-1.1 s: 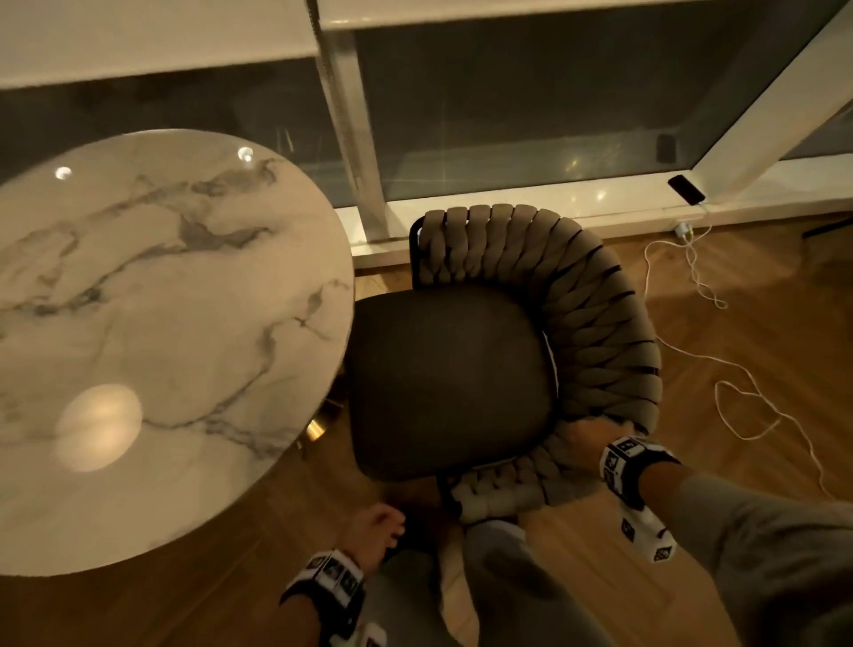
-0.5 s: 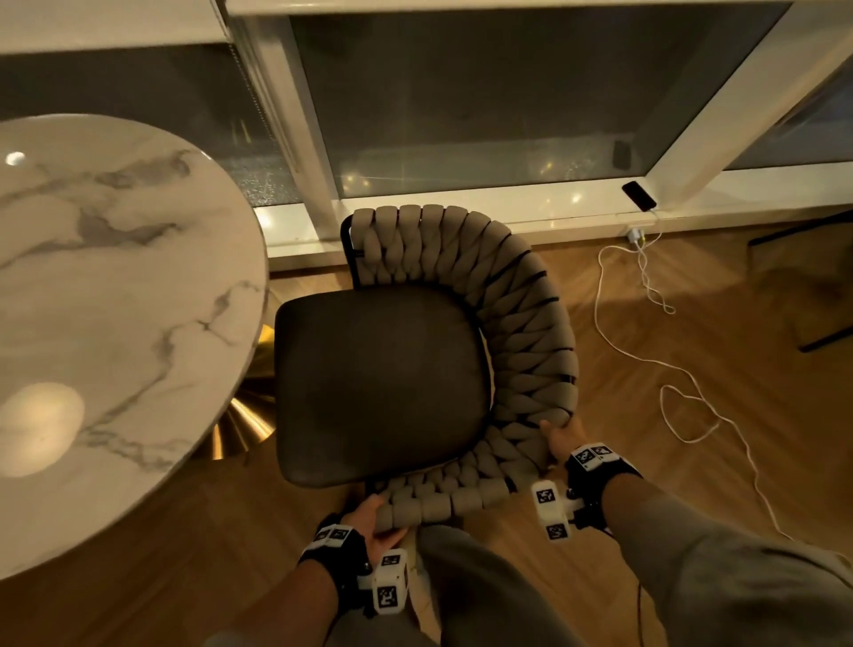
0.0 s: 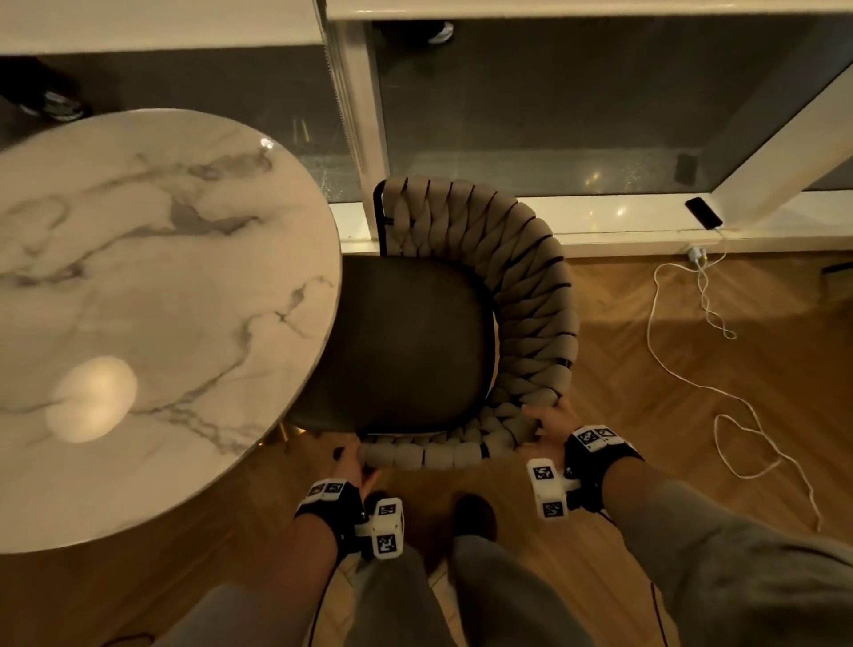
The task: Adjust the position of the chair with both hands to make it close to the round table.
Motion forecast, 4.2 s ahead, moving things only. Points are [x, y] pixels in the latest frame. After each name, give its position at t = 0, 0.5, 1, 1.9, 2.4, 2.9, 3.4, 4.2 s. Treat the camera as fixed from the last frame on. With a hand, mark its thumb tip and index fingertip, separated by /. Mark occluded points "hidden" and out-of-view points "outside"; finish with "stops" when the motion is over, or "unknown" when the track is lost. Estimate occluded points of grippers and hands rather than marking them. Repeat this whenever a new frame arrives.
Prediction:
gray woven-back chair with dark seat: [444, 328] [424, 322] [407, 343] [418, 319] [443, 320] [442, 322] [453, 335] [440, 301]
left hand: [363, 437]/[373, 450] [349, 431]/[355, 439] [325, 460]/[327, 470] [352, 424]/[353, 437] [394, 424]/[399, 436] [389, 425]/[389, 433] [401, 446]/[396, 453] [382, 403]/[378, 407]
right hand: [521, 412]/[550, 391] [491, 410]/[541, 383] [471, 444]/[528, 408] [497, 407]/[512, 378] [538, 396]/[559, 369] [536, 398]/[564, 363] [546, 421]/[574, 391] [527, 378]/[557, 348]

